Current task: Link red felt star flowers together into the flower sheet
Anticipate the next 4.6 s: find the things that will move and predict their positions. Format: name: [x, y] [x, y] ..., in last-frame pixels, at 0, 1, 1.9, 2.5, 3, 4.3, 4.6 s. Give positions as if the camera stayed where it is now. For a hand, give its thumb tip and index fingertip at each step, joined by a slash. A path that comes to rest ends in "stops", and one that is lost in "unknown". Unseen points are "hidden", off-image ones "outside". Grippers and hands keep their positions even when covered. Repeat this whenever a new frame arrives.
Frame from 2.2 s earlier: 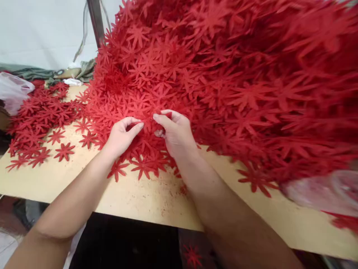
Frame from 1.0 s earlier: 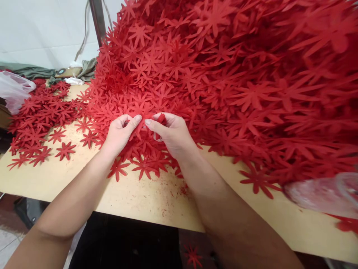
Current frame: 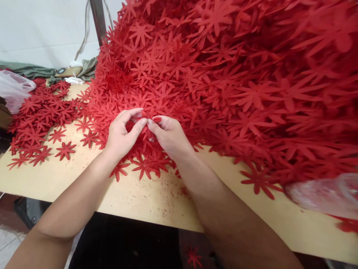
small stack of red felt flowers: [145, 120] [142, 119] [138, 115] [146, 120] [142, 118] [145, 116] [145, 120]
left hand: [145, 119]/[144, 113] [139, 118]/[135, 120] [140, 112]/[131, 113] [151, 118]/[142, 120] [144, 114]/[134, 122] [149, 115]/[139, 121] [152, 121]/[143, 120]
right hand: [140, 118]/[150, 128] [144, 115]/[157, 132] [157, 109]/[162, 103] [148, 112]/[154, 129] [163, 109]/[167, 102] [143, 118]/[153, 122] [140, 119]/[151, 130]

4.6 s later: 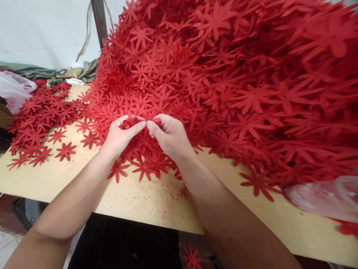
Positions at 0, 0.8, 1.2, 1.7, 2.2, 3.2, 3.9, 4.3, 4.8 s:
small stack of red felt flowers: [145, 122] [147, 119] [146, 117] [142, 121] [140, 120] [145, 119] [138, 119] [143, 120] [141, 115]
left hand: [153, 122]/[143, 122] [152, 120]/[142, 122] [147, 116]/[135, 118] [148, 121]/[143, 114] [148, 120]/[139, 120] [151, 119]/[141, 120] [148, 121]/[137, 114] [148, 124]/[147, 120] [148, 119]/[132, 125]
right hand: [141, 121]/[151, 131] [145, 116]/[151, 122] [155, 113]/[161, 114] [144, 122]/[152, 129] [141, 124]/[145, 130] [166, 108]/[169, 118] [168, 107]/[167, 107] [139, 122]/[147, 123] [138, 126]/[144, 121]

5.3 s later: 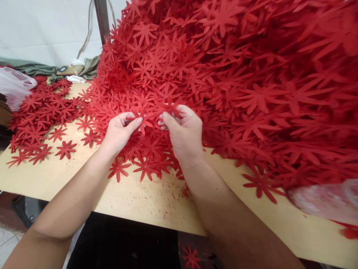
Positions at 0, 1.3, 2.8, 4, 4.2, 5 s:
small stack of red felt flowers: [143, 120] [148, 117] [148, 112] [149, 116] stops
left hand: [150, 118]/[137, 123] [147, 118]/[137, 122] [131, 114]/[133, 112] [136, 112]/[131, 109] [150, 116]/[146, 120] [152, 119]/[140, 130]
right hand: [161, 110]/[162, 107] [149, 114]/[158, 121] [155, 116]/[159, 120] [152, 112]/[158, 127] [147, 116]/[161, 134] [148, 119]/[153, 120]

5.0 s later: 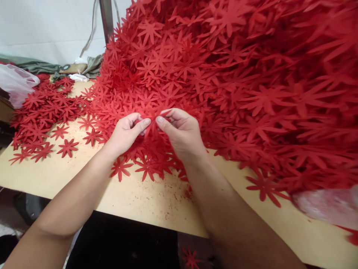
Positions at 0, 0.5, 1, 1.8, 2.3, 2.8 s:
small stack of red felt flowers: [153, 117] [152, 120] [150, 129] [153, 126] hidden hidden
left hand: [156, 118]/[144, 129] [149, 119]/[137, 131] [155, 124]/[135, 134] [149, 126]/[149, 130] [87, 151]/[84, 142] [73, 151]/[77, 144]
right hand: [152, 119]/[157, 120] [175, 110]/[180, 112] [158, 122]/[158, 108] [169, 116]/[176, 115] [174, 119]/[170, 112] [160, 125]/[156, 123]

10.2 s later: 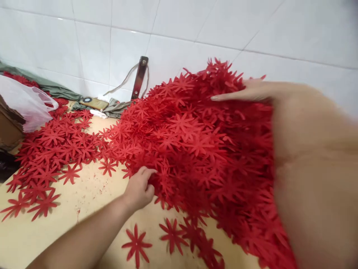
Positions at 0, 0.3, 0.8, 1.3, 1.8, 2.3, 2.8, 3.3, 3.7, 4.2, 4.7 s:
large heap of red felt flowers: [204, 146] [227, 165] [276, 203] stops
small stack of red felt flowers: [136, 245] [136, 245] [136, 245] [136, 219] [166, 206] [188, 222] [192, 230] [196, 219] [187, 215] [198, 223] [182, 216]
left hand: [149, 187]/[158, 174] [143, 175]/[148, 158] [137, 160]/[138, 152] [143, 160]/[137, 158] [166, 187]/[162, 174] [181, 208]/[177, 189] [182, 201]/[169, 200] [176, 201]/[175, 198] [183, 203]/[172, 209] [188, 207]/[180, 211] [181, 201]/[172, 198]

